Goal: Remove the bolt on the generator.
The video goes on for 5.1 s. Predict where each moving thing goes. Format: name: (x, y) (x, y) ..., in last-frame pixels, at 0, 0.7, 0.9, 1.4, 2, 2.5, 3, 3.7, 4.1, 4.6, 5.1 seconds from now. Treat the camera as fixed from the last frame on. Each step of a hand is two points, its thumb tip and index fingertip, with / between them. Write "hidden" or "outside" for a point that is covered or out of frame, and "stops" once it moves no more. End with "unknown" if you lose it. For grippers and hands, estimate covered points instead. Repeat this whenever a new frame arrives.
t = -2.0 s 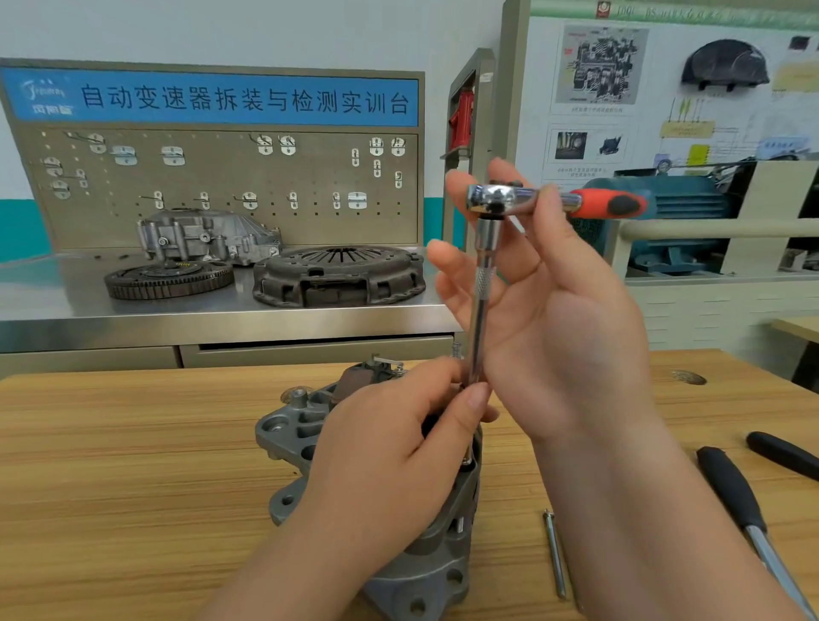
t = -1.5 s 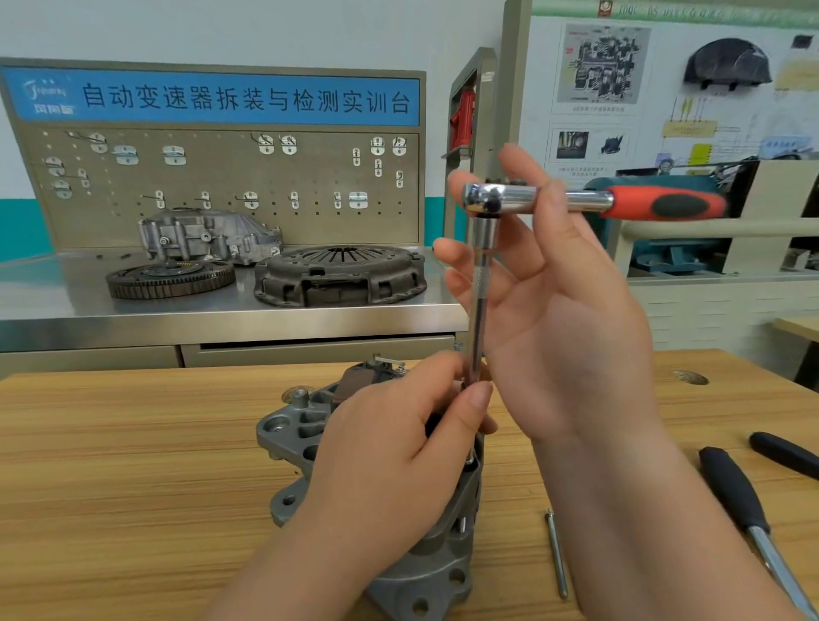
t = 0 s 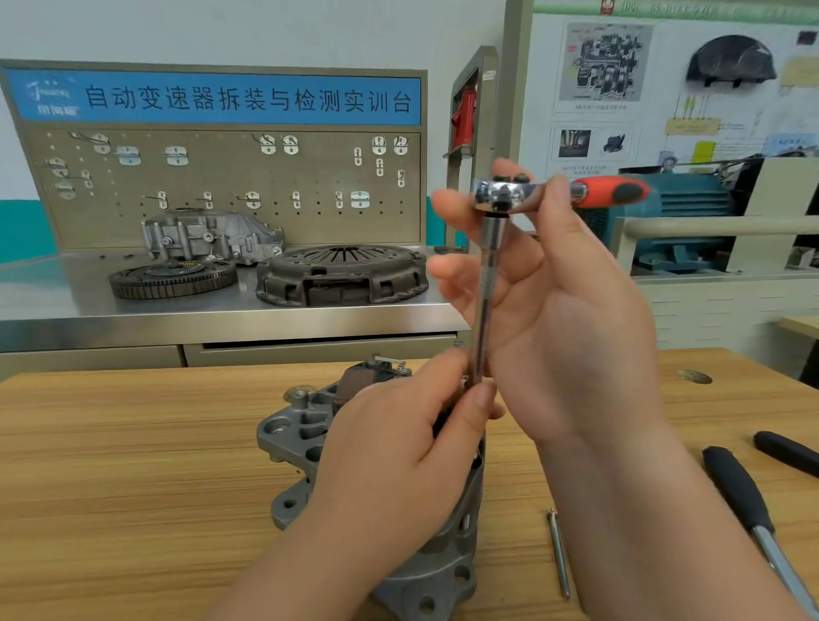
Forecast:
red-handled ratchet wrench with extension and socket: (507, 196) (499, 197) (497, 197) (494, 195) (497, 195) (500, 197) (490, 201) (505, 197) (489, 198) (499, 197) (502, 198)
left hand: (502, 385)/(503, 418) (497, 374)/(509, 395) (501, 367)/(512, 386) (499, 384)/(511, 379) (501, 380)/(511, 374) (503, 387)/(513, 371) (505, 381)/(505, 395) (507, 387)/(511, 394) (499, 391)/(506, 388) (505, 372)/(498, 428) (504, 387)/(511, 421)
right hand: (551, 184)/(488, 163) (521, 189)/(517, 138) (522, 187)/(523, 139) (516, 184)/(528, 124) (521, 184)/(515, 137) (519, 189)/(528, 123) (507, 192)/(530, 118) (539, 182)/(493, 170) (480, 201)/(532, 137) (516, 197)/(528, 160) (537, 181)/(493, 168)

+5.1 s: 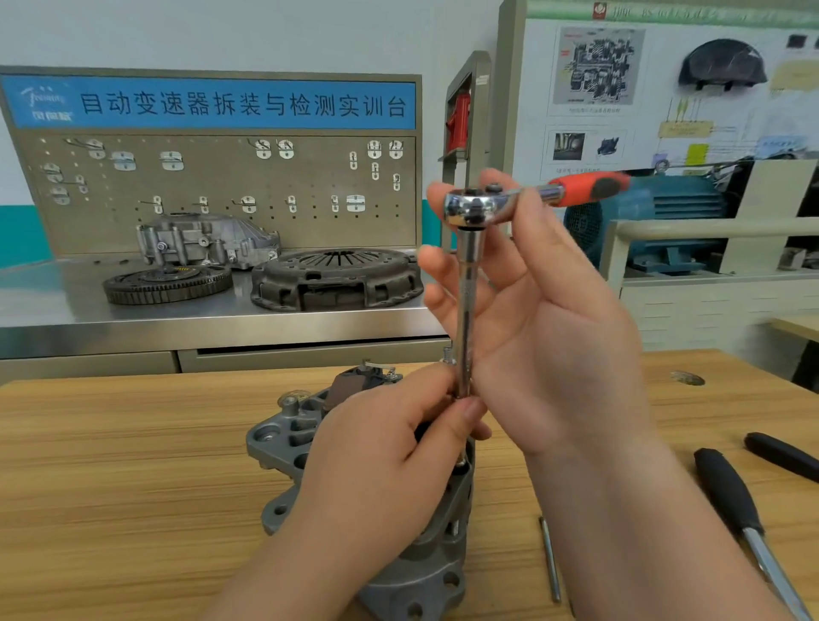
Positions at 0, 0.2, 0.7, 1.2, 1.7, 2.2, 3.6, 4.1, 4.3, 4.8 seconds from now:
red-handled ratchet wrench with extension and socket: (484, 207) (472, 211) (478, 196) (403, 148) (364, 136) (352, 140) (367, 146) (375, 149) (371, 146) (300, 126)
long steel through bolt: (456, 526) (453, 529) (453, 531) (449, 533) (439, 541) (427, 547) (563, 512) (566, 572) (549, 563) (549, 563)
left hand: (489, 394)/(496, 427) (494, 390)/(497, 403) (478, 371)/(482, 390) (412, 338)/(443, 370) (394, 326)/(431, 357) (396, 330)/(423, 352) (405, 333)/(433, 350) (400, 329)/(429, 355) (395, 327)/(422, 351) (385, 323)/(416, 329)
right hand: (515, 192)/(474, 179) (477, 216)/(534, 138) (507, 197)/(436, 224) (449, 489)/(467, 475) (422, 452)/(458, 489) (421, 464)/(433, 482) (537, 433)/(552, 451) (524, 506)/(544, 515) (500, 426)/(488, 416) (458, 462)/(440, 404)

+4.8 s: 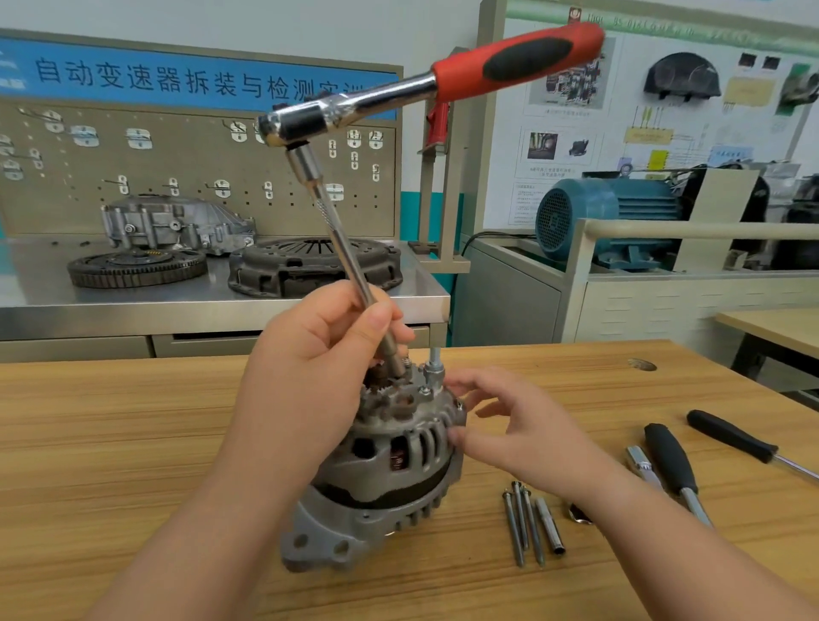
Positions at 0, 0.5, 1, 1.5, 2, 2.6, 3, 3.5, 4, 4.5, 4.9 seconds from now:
red-handled ratchet wrench with extension and socket: (314, 119) (369, 142) (386, 237) (403, 227) (398, 232) (412, 235) (425, 231) (418, 228) (434, 229) (424, 227) (412, 230)
grey metal generator (alternator): (386, 455) (380, 453) (369, 443) (375, 442) stops
long steel through bolt: hidden (390, 507) (390, 507) (390, 507) (390, 507) (402, 498) (410, 499) (399, 501) (406, 502) (401, 502) (399, 502)
left hand: (382, 301)/(412, 306) (420, 323)/(437, 341) (395, 390)/(409, 400) (399, 389)/(416, 401) (411, 394)/(414, 406) (416, 383)/(414, 404) (422, 384)/(425, 395) (421, 391)/(418, 403) (425, 394)/(418, 407) (422, 389)/(414, 404) (427, 391)/(424, 406)
right hand: (442, 431)/(426, 380) (366, 487)/(416, 439) (371, 498)/(387, 434) (402, 433)/(407, 399) (442, 197)/(404, 210) (436, 212)/(427, 209) (451, 209)/(434, 213) (440, 207)/(426, 190) (452, 204)/(409, 199) (440, 207)/(435, 177) (402, 224)/(395, 191)

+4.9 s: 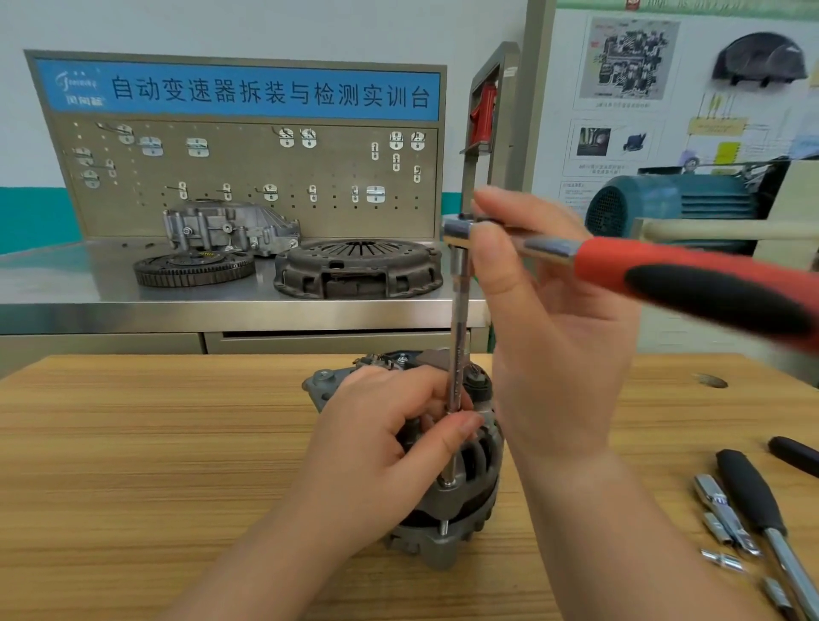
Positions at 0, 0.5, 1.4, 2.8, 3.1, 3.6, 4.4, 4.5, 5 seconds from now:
red-handled ratchet wrench with extension and socket: (465, 233) (457, 230) (477, 233) (490, 230) (476, 229) (465, 232) (474, 229) (465, 229) (467, 229)
right hand: (455, 226)/(450, 191) (458, 227)/(430, 203) (501, 220)/(479, 177) (528, 202)/(448, 182) (499, 205)/(467, 166) (471, 213)/(462, 166) (506, 213)/(468, 175) (471, 218)/(450, 179) (462, 225)/(462, 168)

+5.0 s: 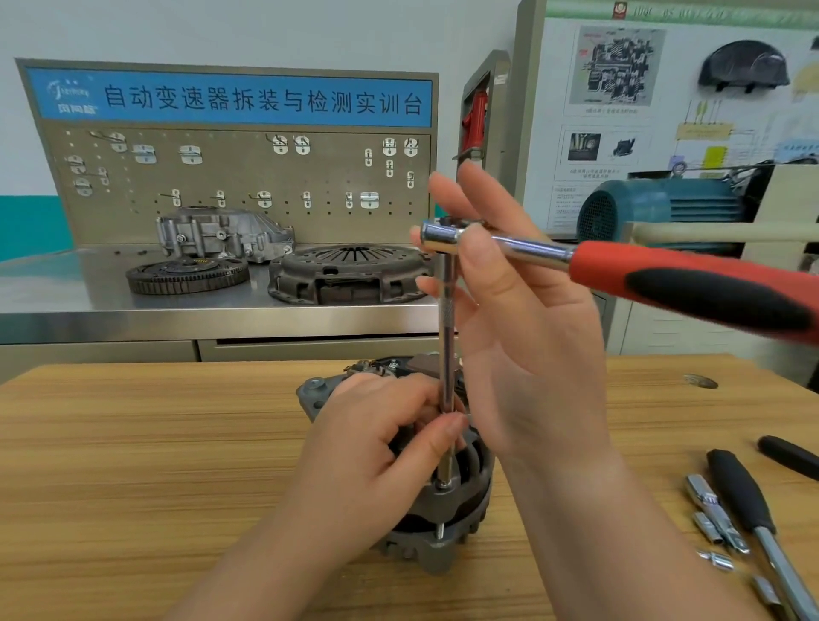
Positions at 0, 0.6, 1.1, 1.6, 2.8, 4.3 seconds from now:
red-handled ratchet wrench with extension and socket: (453, 237) (450, 238) (454, 235) (455, 235) (477, 232) (480, 232)
right hand: (447, 234)/(446, 178) (449, 225)/(440, 178) (466, 228)/(453, 189) (456, 228)/(449, 183) (522, 210)/(456, 187) (516, 217)/(449, 185)

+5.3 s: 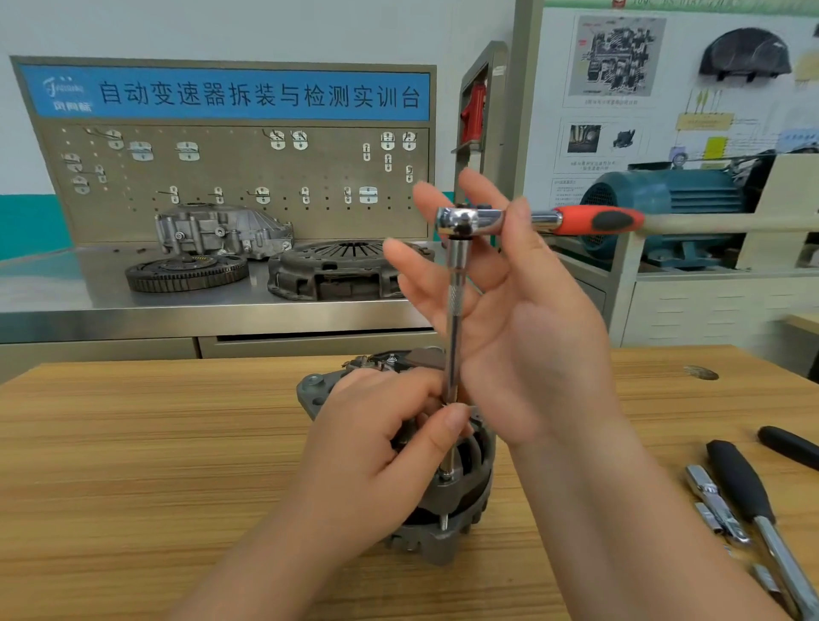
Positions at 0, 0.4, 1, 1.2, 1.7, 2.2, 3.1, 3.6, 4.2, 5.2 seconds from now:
red-handled ratchet wrench with extension and socket: (476, 220) (464, 222) (479, 220) (458, 222) (450, 223) (456, 222) (479, 220) stops
right hand: (517, 204)/(457, 172) (489, 204)/(456, 162) (516, 199)/(445, 173) (479, 204)/(450, 166) (471, 210)/(451, 161) (482, 209)/(458, 161) (520, 204)/(444, 173) (521, 204)/(447, 169) (515, 189)/(450, 163) (517, 197)/(435, 183)

